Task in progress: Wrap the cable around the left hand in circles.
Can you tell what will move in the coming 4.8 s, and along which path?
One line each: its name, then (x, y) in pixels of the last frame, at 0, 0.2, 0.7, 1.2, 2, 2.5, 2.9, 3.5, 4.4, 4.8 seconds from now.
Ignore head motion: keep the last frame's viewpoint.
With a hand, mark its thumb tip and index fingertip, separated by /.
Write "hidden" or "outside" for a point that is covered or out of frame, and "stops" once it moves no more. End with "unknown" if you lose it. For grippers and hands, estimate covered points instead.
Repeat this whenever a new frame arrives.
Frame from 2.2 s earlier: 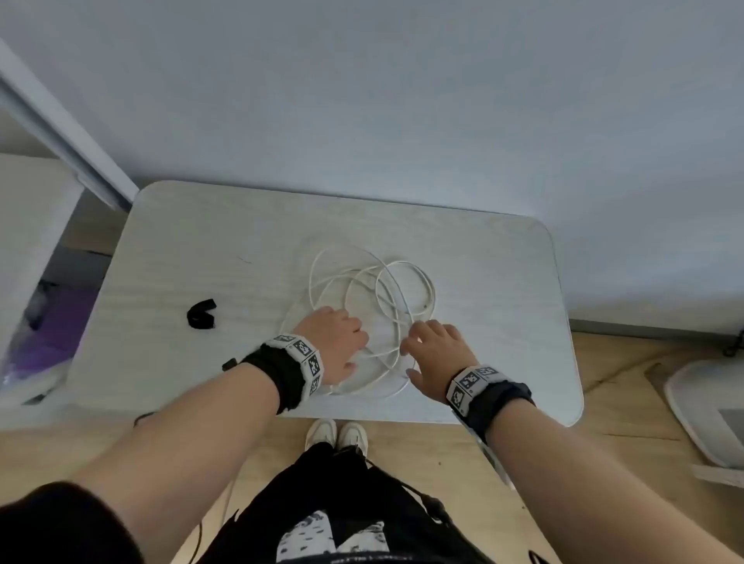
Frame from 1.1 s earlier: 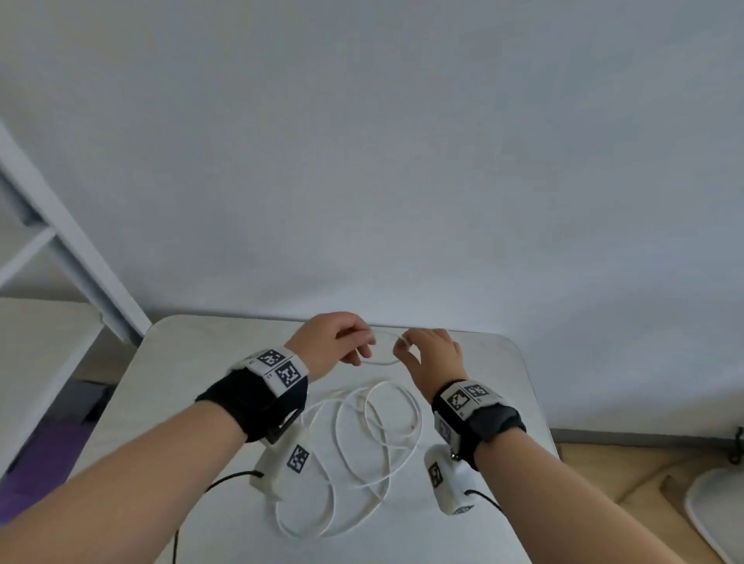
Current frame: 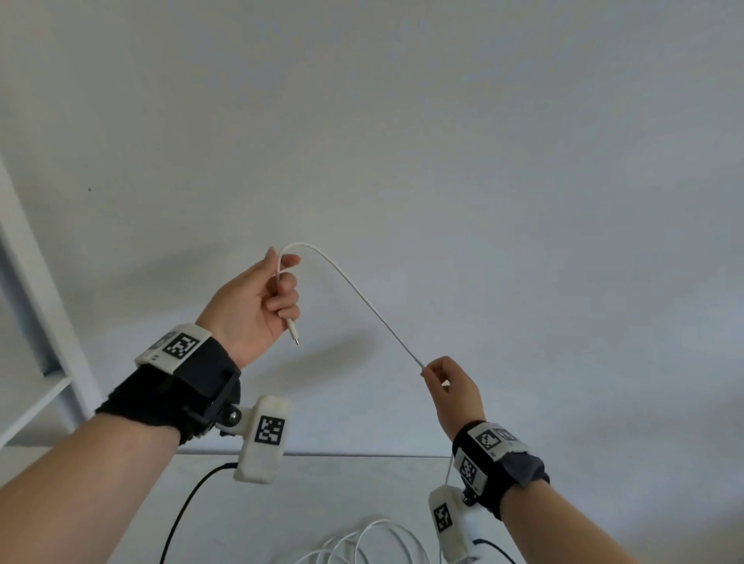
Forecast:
white cable: (355, 291) (354, 297) (314, 350) (335, 326) (329, 279) (315, 263) (298, 298) (311, 322) (328, 313) (294, 249)
left hand: (275, 249)/(296, 261) (287, 259)/(305, 267) (312, 294)/(333, 295) (335, 319)/(360, 324) (270, 234)/(271, 252) (252, 219)/(256, 228) (282, 247)/(297, 263) (323, 287)/(336, 313) (300, 268)/(296, 296) (237, 207)/(257, 215)
right hand: (426, 370)/(424, 378) (414, 375)/(413, 384) (360, 374)/(361, 379) (351, 284)/(354, 294) (423, 325)/(426, 345) (422, 345)/(425, 354) (354, 362)/(357, 369) (329, 316)/(337, 309) (390, 289)/(406, 302) (420, 327)/(426, 345)

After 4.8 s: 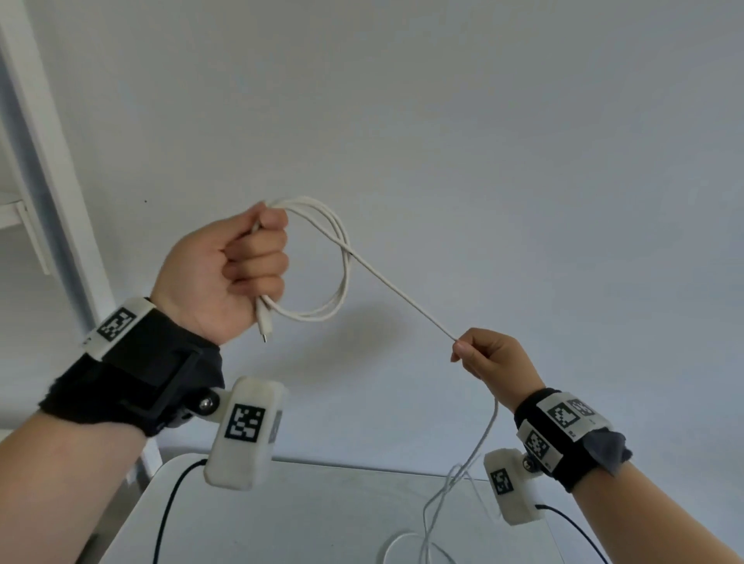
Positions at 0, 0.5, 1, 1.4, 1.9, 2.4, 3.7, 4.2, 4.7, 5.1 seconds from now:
white cable: (331, 262) (328, 279) (333, 314) (347, 337) (366, 347) (355, 326) (308, 272) (305, 308) (310, 322) (313, 332)
left hand: (283, 222)/(303, 231) (289, 231)/(297, 248) (338, 266)/(350, 291) (365, 305)/(375, 331) (369, 319)/(356, 365) (351, 302)/(364, 334) (266, 213)/(277, 237) (311, 259)/(327, 285) (328, 281)/(339, 305) (332, 286)/(341, 313)
right hand: (451, 343)/(457, 363) (447, 352)/(452, 361) (377, 373)/(382, 378) (359, 351)/(363, 358) (396, 310)/(434, 295) (401, 295)/(433, 312) (416, 380)/(421, 391) (358, 389)/(360, 399) (351, 348)/(355, 357) (349, 346)/(356, 350)

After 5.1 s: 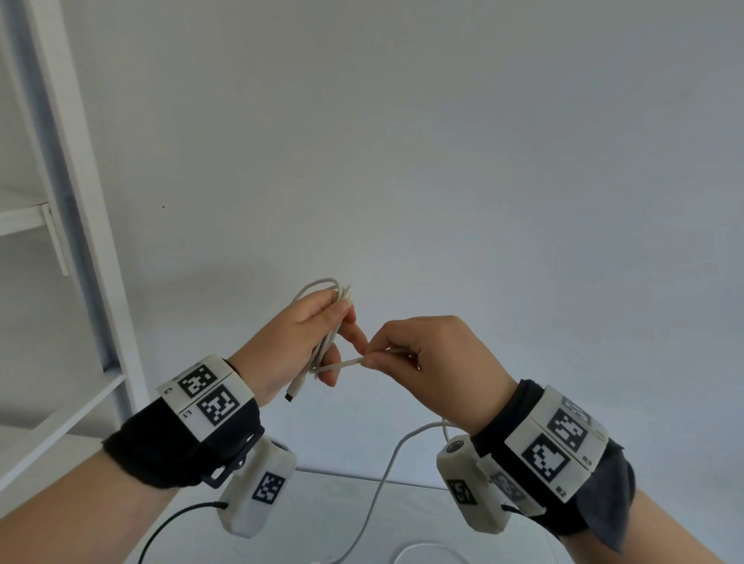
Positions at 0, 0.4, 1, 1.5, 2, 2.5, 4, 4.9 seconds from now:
white cable: (325, 340) (364, 351) (360, 355) (347, 329) (358, 335) (348, 328) (325, 325) (376, 357)
left hand: (345, 296)/(352, 323) (370, 331)/(365, 366) (343, 300)/(336, 337) (320, 267)/(316, 306) (334, 273)/(334, 311) (322, 268)/(324, 307) (329, 276)/(342, 304) (379, 339)/(367, 379)
right hand: (361, 355)/(367, 359) (374, 343)/(411, 339) (405, 340)/(419, 349) (424, 395)/(430, 393) (418, 390)/(403, 397) (473, 405)/(436, 354) (361, 416)/(361, 419) (379, 364)/(417, 353)

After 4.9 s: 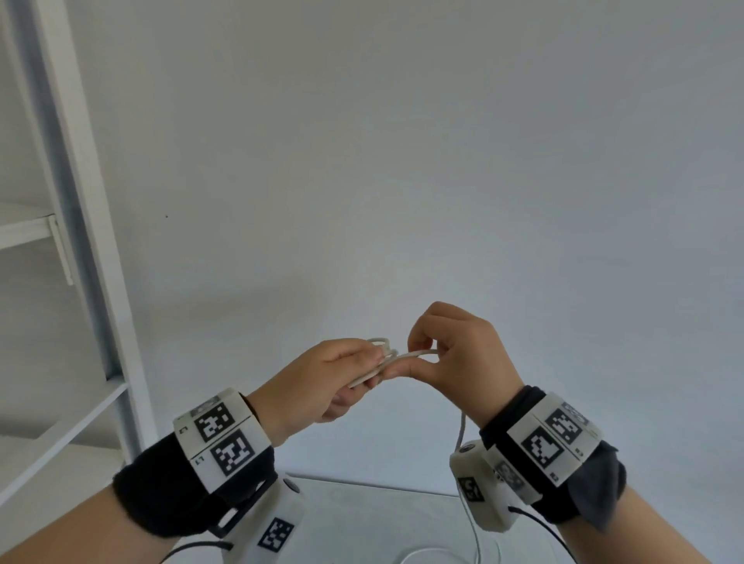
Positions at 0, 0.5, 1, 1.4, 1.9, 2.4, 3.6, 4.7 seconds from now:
white cable: (378, 363) (340, 350) (330, 302) (328, 298) (345, 328) (360, 333) (350, 317) (346, 323)
left hand: (381, 345)/(370, 384) (334, 287)/(316, 323) (297, 247)/(313, 265) (295, 246)/(307, 271) (361, 297)/(367, 321) (387, 331)/(384, 360) (320, 256)/(328, 281) (385, 323)/(383, 334)
right hand: (382, 370)/(418, 358) (448, 330)/(446, 351) (444, 381)/(445, 389) (438, 389)/(442, 400) (387, 385)/(384, 391) (393, 363)/(383, 355) (398, 408)/(421, 417) (394, 404)/(378, 399)

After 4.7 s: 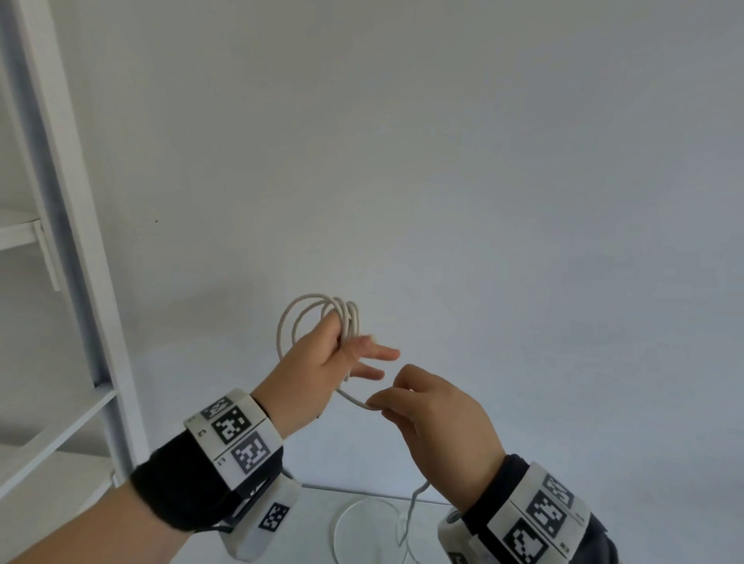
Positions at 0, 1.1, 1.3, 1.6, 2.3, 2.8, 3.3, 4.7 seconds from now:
white cable: (334, 331) (354, 410) (356, 400) (354, 365) (330, 313) (313, 330) (344, 352) (378, 384)
left hand: (372, 331)/(372, 342) (362, 366)/(346, 405) (347, 335)/(336, 375) (330, 294)/(330, 330) (291, 259)/(313, 287) (320, 294)/(331, 314) (373, 351)/(372, 372) (362, 323)/(365, 360)
right hand: (384, 415)/(366, 409) (444, 360)/(456, 365) (442, 358)/(442, 366) (422, 370)/(414, 388) (408, 467)/(380, 429) (367, 452)/(339, 432) (383, 404)/(360, 406) (427, 355)/(440, 378)

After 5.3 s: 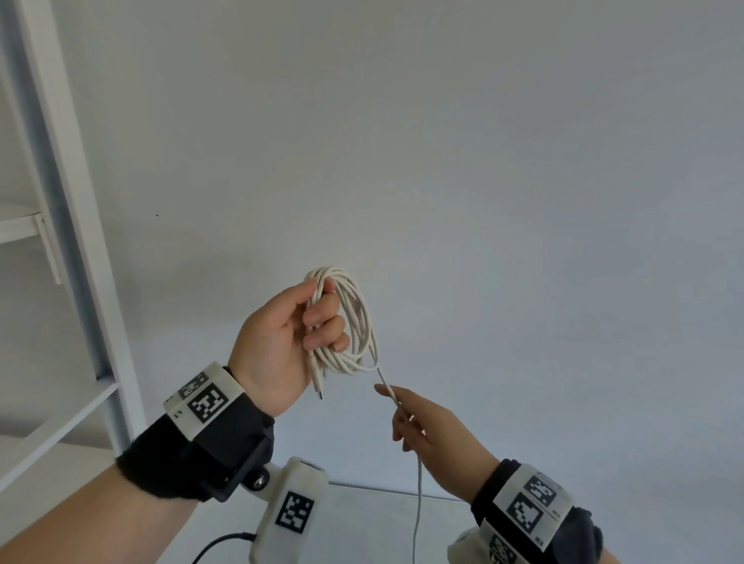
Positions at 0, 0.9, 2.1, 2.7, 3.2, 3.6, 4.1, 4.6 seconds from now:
white cable: (343, 323) (328, 334) (379, 388) (381, 409) (370, 363) (344, 321) (323, 311) (323, 327)
left hand: (318, 282)/(330, 292) (348, 322)/(355, 333) (405, 381)/(389, 408) (381, 351)/(380, 388) (338, 290)/(350, 328) (297, 257)/(318, 285) (305, 264)/(313, 282) (338, 302)/(347, 314)
right hand: (402, 415)/(371, 387) (379, 427)/(343, 410) (388, 388)/(426, 379) (409, 353)/(440, 367) (428, 347)/(437, 354) (410, 387)/(403, 376) (378, 457)/(344, 393) (353, 434)/(327, 421)

